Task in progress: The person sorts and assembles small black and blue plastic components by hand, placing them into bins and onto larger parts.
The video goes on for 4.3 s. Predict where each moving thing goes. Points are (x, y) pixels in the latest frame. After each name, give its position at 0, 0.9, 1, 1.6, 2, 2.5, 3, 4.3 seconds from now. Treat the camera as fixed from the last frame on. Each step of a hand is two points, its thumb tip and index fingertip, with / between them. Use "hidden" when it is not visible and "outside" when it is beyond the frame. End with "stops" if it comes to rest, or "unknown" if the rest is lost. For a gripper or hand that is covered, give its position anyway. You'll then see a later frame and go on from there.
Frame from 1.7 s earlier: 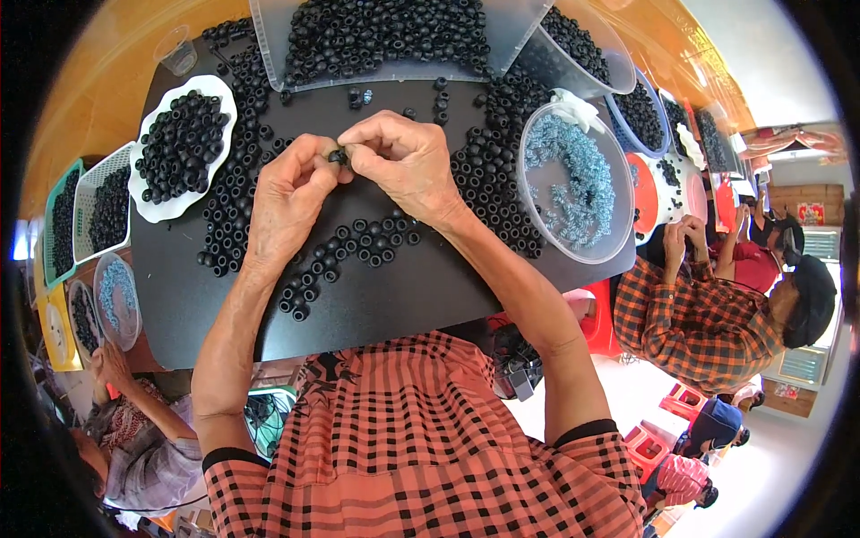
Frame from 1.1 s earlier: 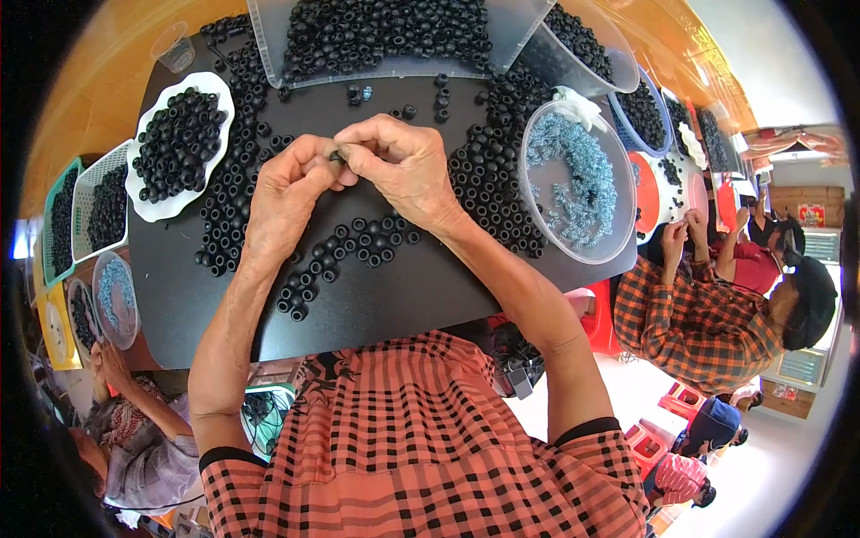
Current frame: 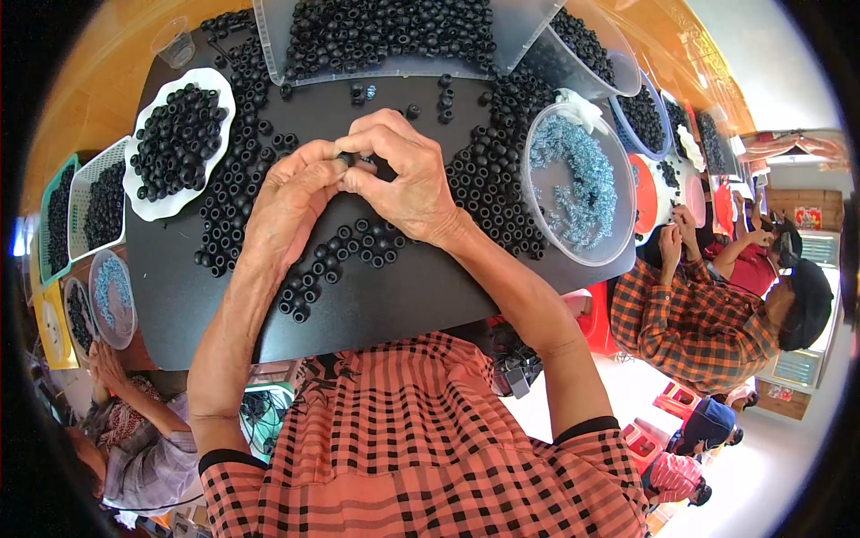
black plastic bead: (347, 159) (362, 137) (360, 138) hidden hidden hidden hidden hidden
left hand: (336, 161)/(351, 155) (319, 143)/(339, 147) (318, 144)/(338, 148) (266, 119)/(291, 119) (295, 132)/(315, 133) (293, 130)/(312, 126) (288, 129)/(305, 127) (324, 146)/(334, 146)
right hand: (353, 171)/(347, 149) (358, 149)/(359, 125) (357, 150)/(358, 125) (601, 31)/(611, 28) (404, 113)/(393, 98) (390, 112)/(378, 101) (358, 140)/(349, 130) (341, 156)/(320, 133)

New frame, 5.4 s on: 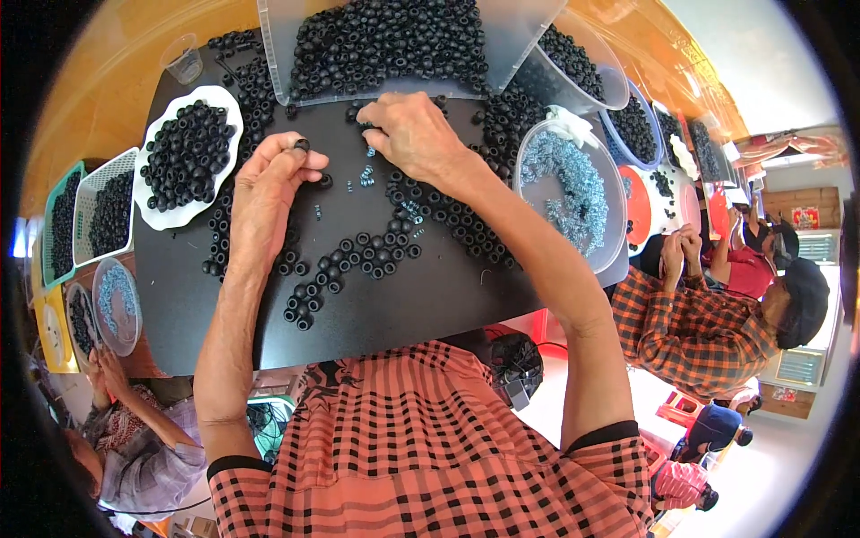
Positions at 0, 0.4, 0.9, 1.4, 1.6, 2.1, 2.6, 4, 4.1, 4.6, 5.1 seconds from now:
black plastic bead: (302, 145) (322, 156) (323, 158) (237, 115) (241, 116) (325, 154) (338, 167) (338, 172) stops
left hand: (295, 151)/(306, 143) (318, 160)/(328, 154) (321, 162)/(332, 156) (230, 123)/(241, 111) (234, 125)/(245, 110) (320, 161)/(329, 156) (332, 171)/(343, 169) (335, 179)/(344, 173) stops
right hand: (373, 132)/(368, 121) (368, 137)/(365, 123) (337, 155)/(324, 151) (340, 136)/(332, 126) (316, 173)/(308, 164) (352, 152)/(341, 147) (352, 167)/(344, 157) (357, 173)/(347, 165) stops

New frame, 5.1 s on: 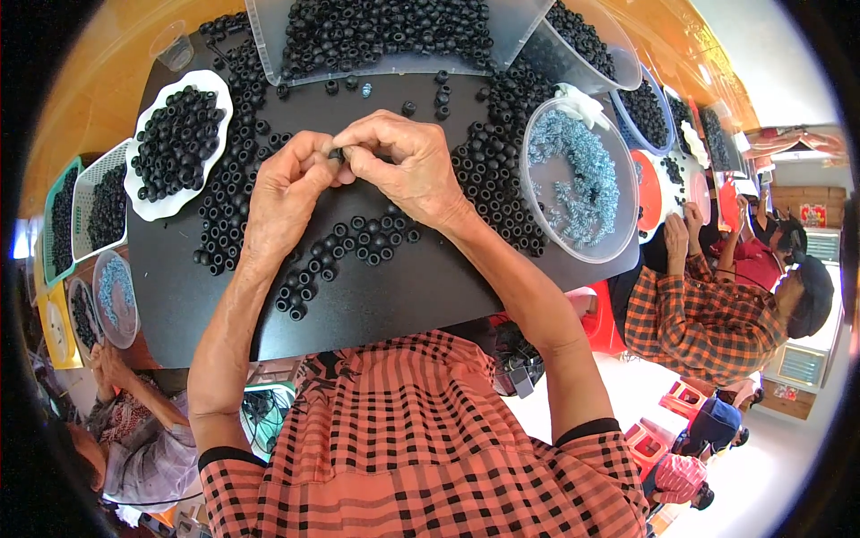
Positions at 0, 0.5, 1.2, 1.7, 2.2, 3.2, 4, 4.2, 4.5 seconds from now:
left hand: (333, 160)/(341, 159) (331, 158)/(343, 156) (325, 161)/(340, 155) (318, 151)/(335, 151) (319, 136)/(341, 147) (328, 147)/(349, 154) stops
right hand: (351, 152)/(339, 146) (349, 156)/(339, 146) (345, 172)/(340, 145) (340, 167)/(339, 138) (405, 125)/(406, 107) (386, 49)/(357, 34) (392, 88)/(379, 94) (392, 95)/(382, 98) (386, 133)/(380, 123)

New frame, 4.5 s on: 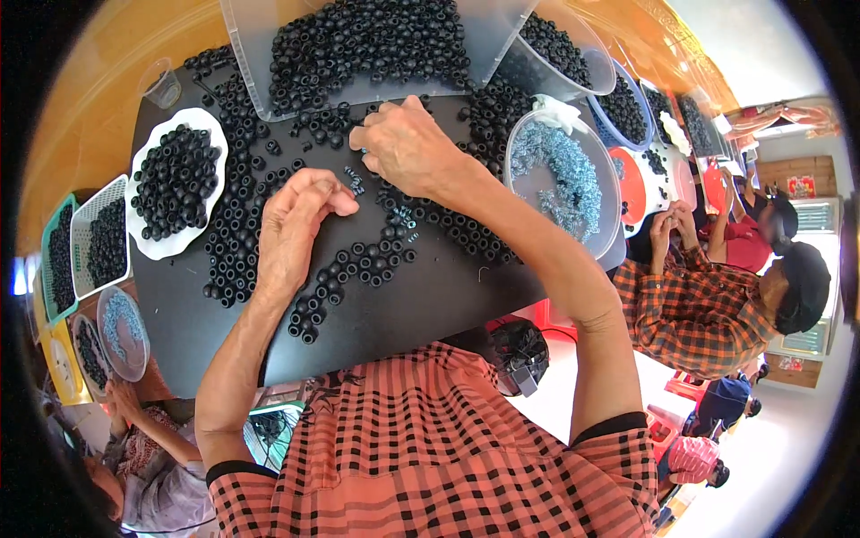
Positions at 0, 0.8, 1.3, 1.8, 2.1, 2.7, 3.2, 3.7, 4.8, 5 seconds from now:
small cluster of blue components: hidden (326, 183) (335, 188) (333, 187) (329, 180) (336, 188) (340, 188) (338, 190) (340, 194) (338, 202)
left hand: (322, 184)/(341, 188) (329, 196)/(329, 178) (334, 197)/(332, 183) (316, 177)/(331, 194) (324, 184)/(329, 184) (332, 197)/(334, 183) (331, 195)/(337, 203) (336, 196)/(336, 194) (335, 193)/(343, 198) (327, 188)/(345, 207)
right hand: (374, 159)/(368, 149) (343, 184)/(336, 178) (349, 187)/(343, 182) (350, 192)/(343, 187) (349, 186)/(342, 178) (351, 185)/(344, 181) (350, 189)/(345, 185) (351, 190)/(346, 188) (350, 194)/(352, 193) (351, 202)/(352, 198)

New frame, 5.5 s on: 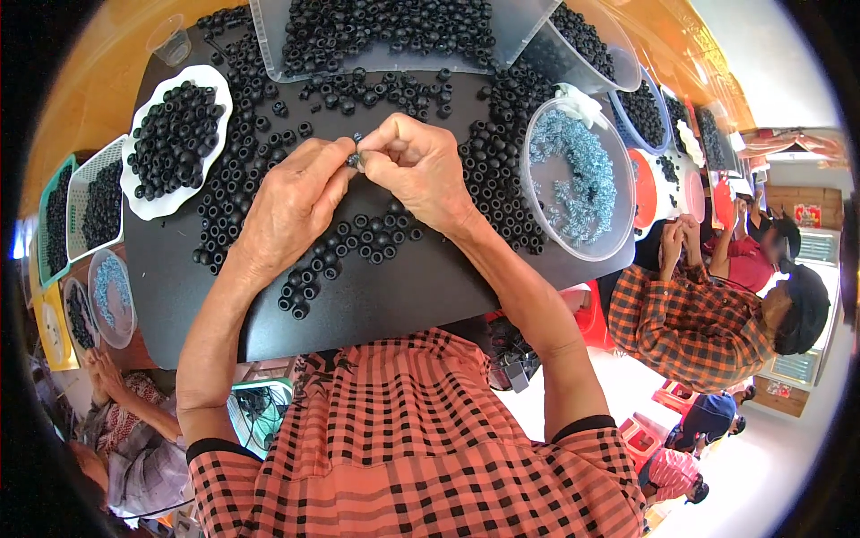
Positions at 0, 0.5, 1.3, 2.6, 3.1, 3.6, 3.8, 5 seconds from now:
small cluster of blue components: (353, 160) (351, 161) (338, 173) (343, 164) stops
left hand: (341, 174)/(347, 147) (340, 165)/(339, 167) (324, 143)/(334, 169) (335, 178)/(343, 151) (335, 180)/(341, 153) (345, 173)/(348, 160) (345, 167)/(345, 178) (343, 178)/(345, 160)
right hand: (362, 157)/(363, 156) (360, 165)/(361, 162) (359, 181)/(357, 173) (358, 165)/(356, 160) stops

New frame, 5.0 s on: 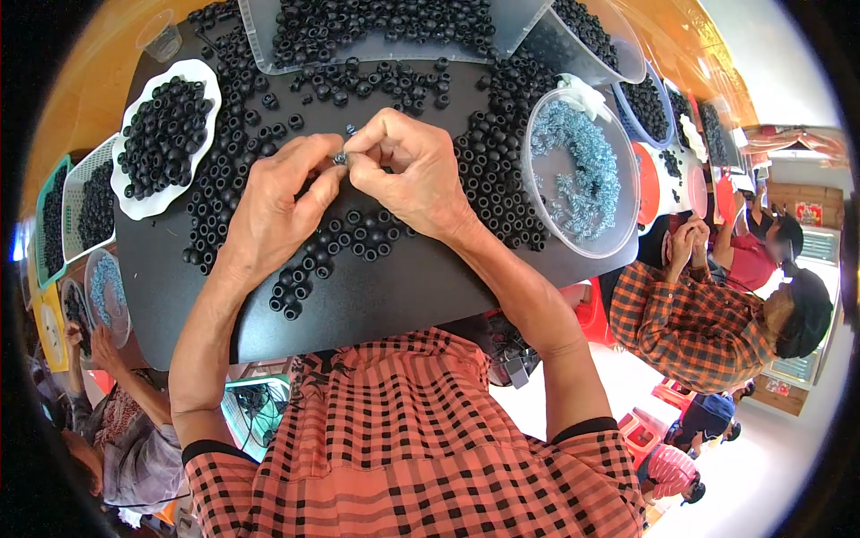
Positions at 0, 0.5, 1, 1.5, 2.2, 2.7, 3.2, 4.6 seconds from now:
left hand: (335, 172)/(337, 154) (341, 161)/(335, 181) (335, 163)/(329, 179) (335, 170)/(336, 158) (331, 170)/(339, 146) (330, 163)/(331, 151) (331, 153)/(339, 150) (319, 156)/(335, 177)

